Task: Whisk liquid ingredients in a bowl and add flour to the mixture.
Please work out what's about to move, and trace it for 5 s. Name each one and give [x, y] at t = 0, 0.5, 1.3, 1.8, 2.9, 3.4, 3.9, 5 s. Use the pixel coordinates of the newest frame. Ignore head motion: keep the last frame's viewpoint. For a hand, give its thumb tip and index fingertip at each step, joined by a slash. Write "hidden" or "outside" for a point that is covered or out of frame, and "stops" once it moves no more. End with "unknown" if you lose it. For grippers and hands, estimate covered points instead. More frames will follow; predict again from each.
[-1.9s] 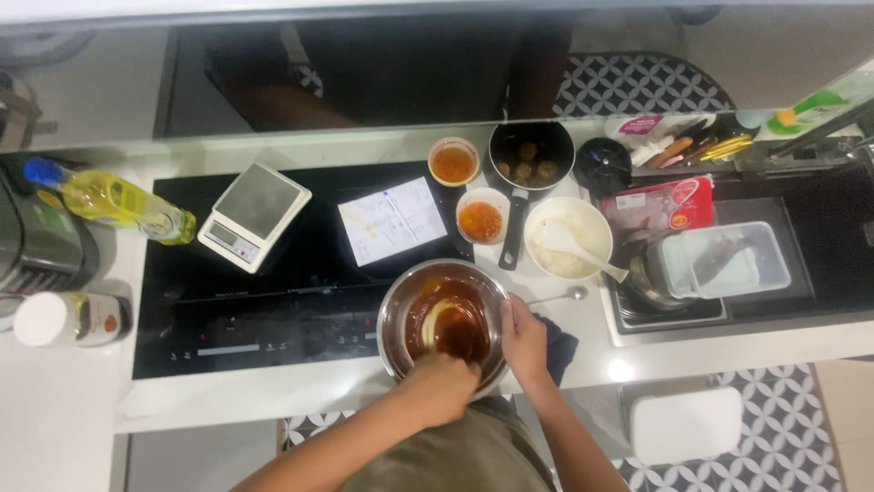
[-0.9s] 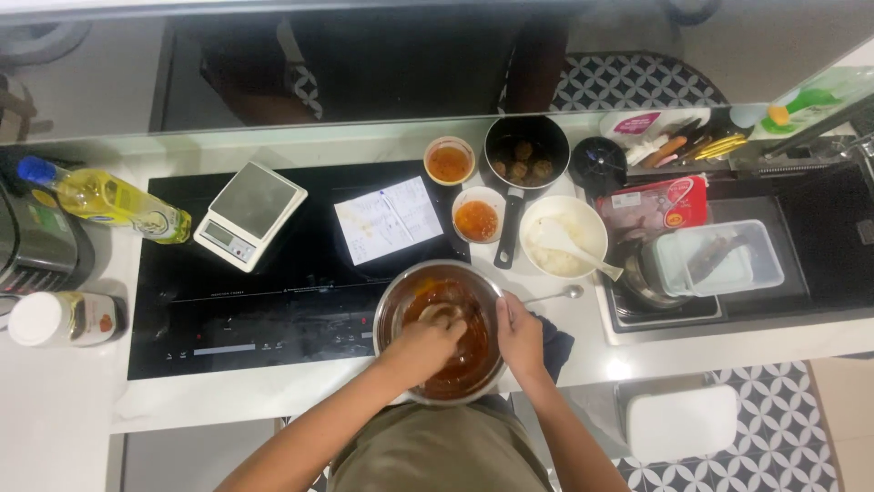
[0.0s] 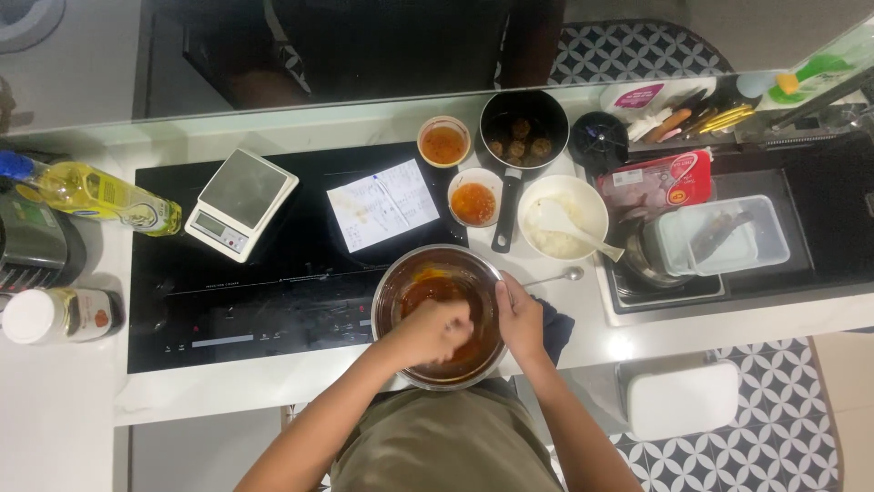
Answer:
small metal whisk: [448, 324] [417, 293] [455, 330] [448, 324] [444, 308] [435, 302] [449, 319] [453, 327]
left hand: [462, 318]/[463, 321] [398, 322]/[403, 320] [459, 364]/[462, 353] [451, 356]/[454, 345] [458, 347]/[459, 338] [432, 291]/[430, 287] [443, 342]/[445, 329] [457, 376]/[458, 364]

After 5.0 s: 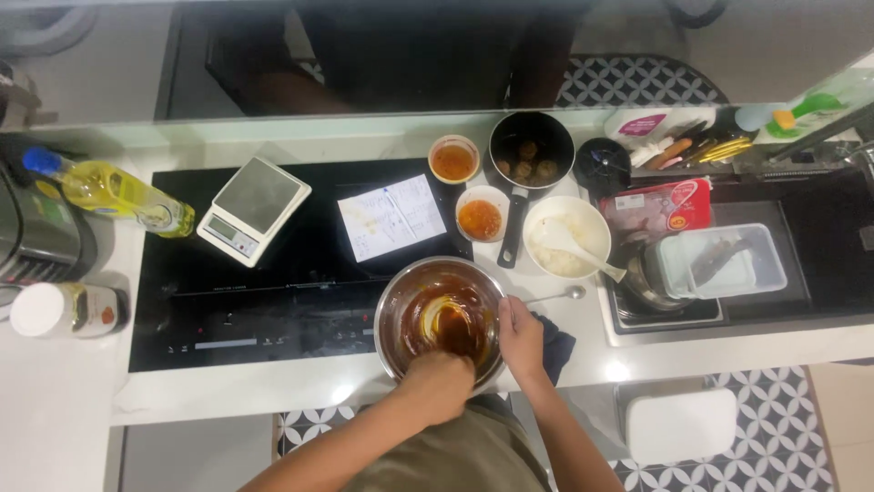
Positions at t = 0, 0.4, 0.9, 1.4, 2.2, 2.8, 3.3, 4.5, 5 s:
small metal whisk: [455, 342] [457, 335] [457, 342] [442, 325] [444, 350] [445, 336] [449, 326] [453, 334] [449, 347]
left hand: [457, 391]/[458, 379] [473, 372]/[468, 363] [462, 389]/[463, 379] [448, 354]/[447, 345] [453, 384]/[452, 373] [450, 371]/[450, 364] [457, 361]/[458, 352] [461, 368]/[462, 359] [452, 381]/[456, 370]

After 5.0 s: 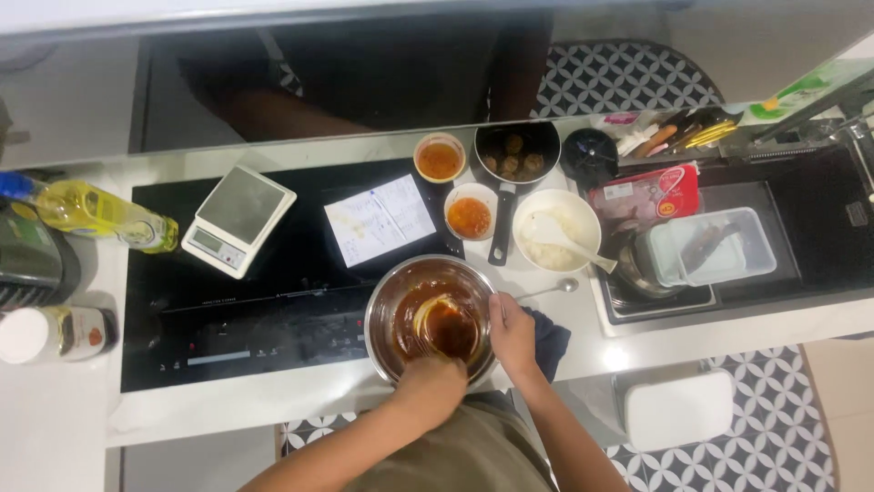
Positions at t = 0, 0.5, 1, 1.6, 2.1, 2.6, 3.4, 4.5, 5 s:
small metal whisk: [444, 346] [446, 331] [433, 365] [430, 321] [451, 349] [437, 317] [427, 311] [454, 336] [437, 321]
left hand: [448, 380]/[451, 369] [464, 347]/[462, 343] [422, 404]/[421, 394] [434, 350]/[436, 336] [456, 395]/[458, 386] [442, 347]/[442, 334] [412, 331]/[424, 312] [457, 379]/[463, 365] [444, 357]/[445, 345]

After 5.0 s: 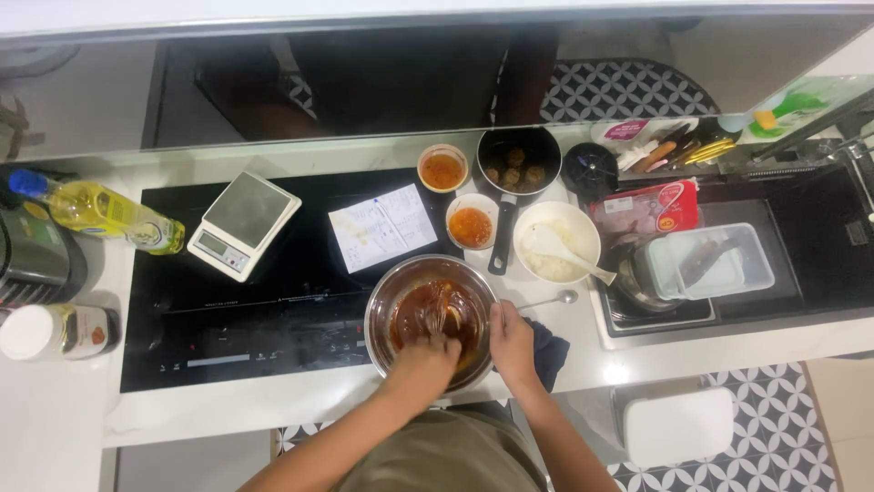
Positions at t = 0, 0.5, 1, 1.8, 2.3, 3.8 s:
small metal whisk: [437, 325] [446, 325] [446, 341] [445, 306] [458, 338] [445, 299]
left hand: [443, 362]/[444, 349] [438, 360]/[446, 341] [445, 388]/[450, 369] [439, 340]/[442, 325] [460, 377]/[457, 365] [441, 307]/[447, 295]
right hand: [495, 306]/[495, 309] [487, 327]/[502, 306] [486, 331]/[476, 326] [496, 332]/[474, 341] [474, 367]/[454, 384] [458, 376]/[516, 296]

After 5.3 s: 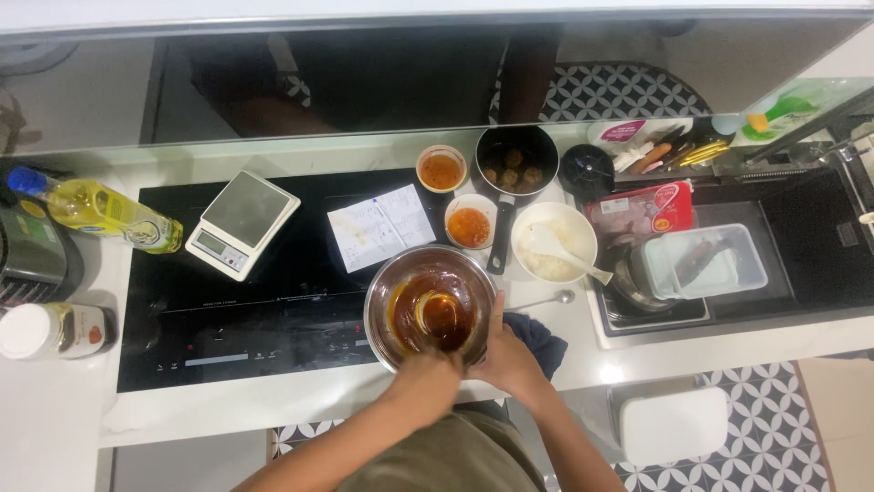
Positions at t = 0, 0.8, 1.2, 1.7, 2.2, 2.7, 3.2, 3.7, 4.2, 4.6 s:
small metal whisk: [438, 340] [433, 311] [444, 340] [434, 308] [453, 333] [441, 303] [385, 291] [394, 367] [458, 312] [435, 360]
left hand: [440, 385]/[443, 371] [434, 340]/[435, 328] [444, 384]/[446, 371] [431, 338]/[434, 320] [460, 379]/[454, 364] [462, 298]/[470, 296] [373, 293]/[377, 290] [390, 372]/[392, 372] [468, 319]/[461, 324] [427, 387]/[425, 380]
right hand: [453, 374]/[510, 292] [459, 383]/[511, 295] [457, 383]/[511, 295] [458, 381]/[512, 295] [461, 389]/[510, 296] [464, 388]/[502, 290] [465, 389]/[501, 291] [460, 385]/[504, 293] stops

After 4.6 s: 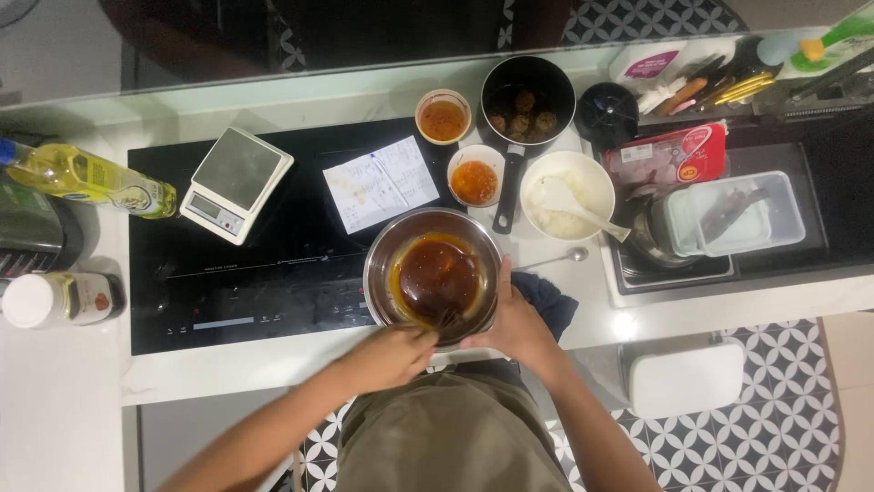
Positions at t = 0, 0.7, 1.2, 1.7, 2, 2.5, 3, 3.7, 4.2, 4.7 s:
small metal whisk: [438, 325] [395, 271] [428, 290] [444, 302] [453, 309] [421, 284] [442, 299] [416, 268] [412, 277] [434, 278]
left hand: [430, 352]/[428, 345] [394, 284]/[393, 264] [434, 328]/[434, 312] [442, 338]/[446, 318] [451, 340]/[450, 328] [433, 329]/[439, 307] [446, 334]/[444, 322] [414, 266]/[415, 260] [412, 290]/[409, 284] [431, 291]/[430, 288]

